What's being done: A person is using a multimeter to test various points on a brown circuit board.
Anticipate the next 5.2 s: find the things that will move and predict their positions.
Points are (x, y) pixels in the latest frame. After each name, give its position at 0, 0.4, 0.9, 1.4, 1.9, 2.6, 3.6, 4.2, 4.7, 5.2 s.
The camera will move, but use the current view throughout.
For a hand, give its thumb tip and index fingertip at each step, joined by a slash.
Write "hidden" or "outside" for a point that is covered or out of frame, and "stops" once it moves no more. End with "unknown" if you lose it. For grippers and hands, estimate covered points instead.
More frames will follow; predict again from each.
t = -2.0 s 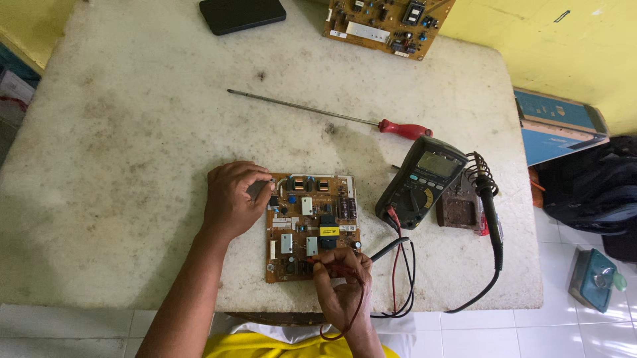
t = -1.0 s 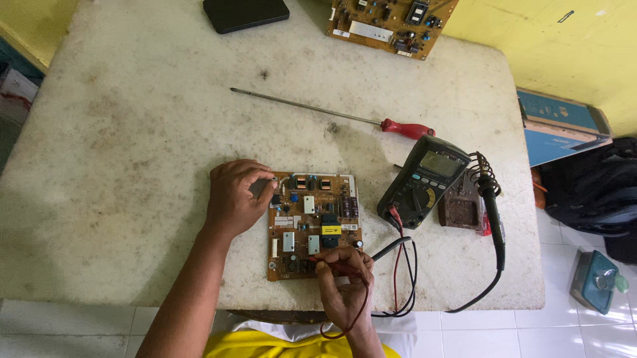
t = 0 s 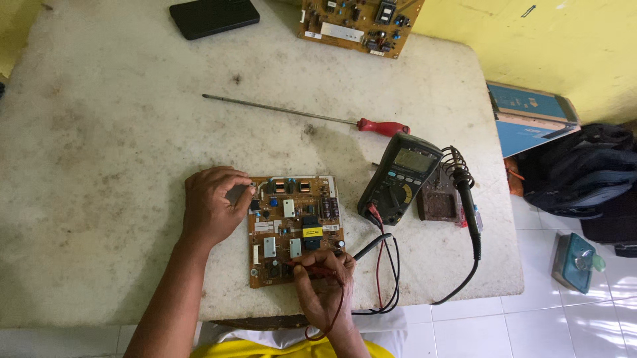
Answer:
red multimeter test probe: (313, 268) (313, 269) (313, 271) (313, 273) (314, 271) (312, 272) (272, 306) (264, 299) (271, 295) (274, 296)
right hand: (300, 271)/(300, 268) (299, 270)/(302, 268) (299, 268)/(304, 269) (299, 269)/(305, 269) (299, 269)/(304, 269) (299, 272)/(303, 270) (263, 304)/(262, 304) (256, 301)/(253, 302) (262, 300)/(258, 303) (265, 305)/(257, 303)

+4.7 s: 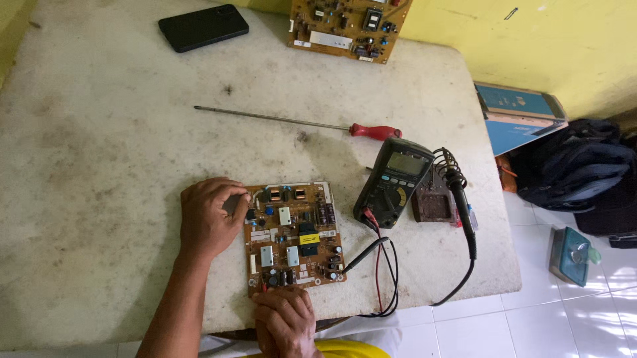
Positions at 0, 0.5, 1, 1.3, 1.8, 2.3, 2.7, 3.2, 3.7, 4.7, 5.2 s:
red multimeter test probe: (269, 305) (271, 306) (270, 313) (264, 312) (262, 312) (265, 313) (264, 313) (295, 273) (289, 256) (267, 250) (267, 251)
right hand: (260, 311)/(256, 314) (263, 316)/(255, 314) (262, 316)/(256, 317) (250, 332)/(250, 314) (248, 322)/(248, 315) (257, 308)/(247, 315) (252, 316)/(252, 312) (284, 285)/(294, 280) (275, 264)/(277, 254) (261, 263)/(261, 259) (262, 264)/(262, 260)

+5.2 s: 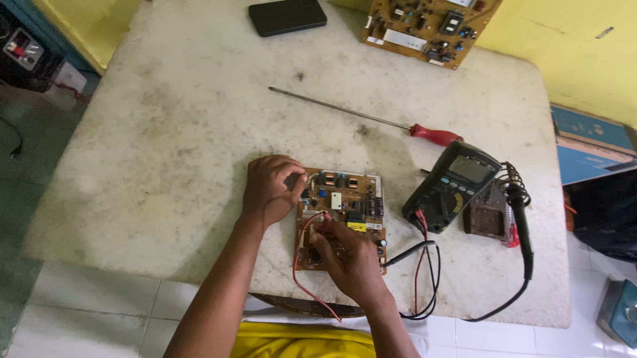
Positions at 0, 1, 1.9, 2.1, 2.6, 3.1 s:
red multimeter test probe: (320, 227) (314, 228) (315, 228) (315, 228) (346, 288) (332, 294)
right hand: (315, 237)/(314, 234) (312, 236)/(304, 234) (312, 236)/(306, 234) (312, 236)/(306, 236) (343, 292)/(348, 290) (327, 292)/(326, 291)

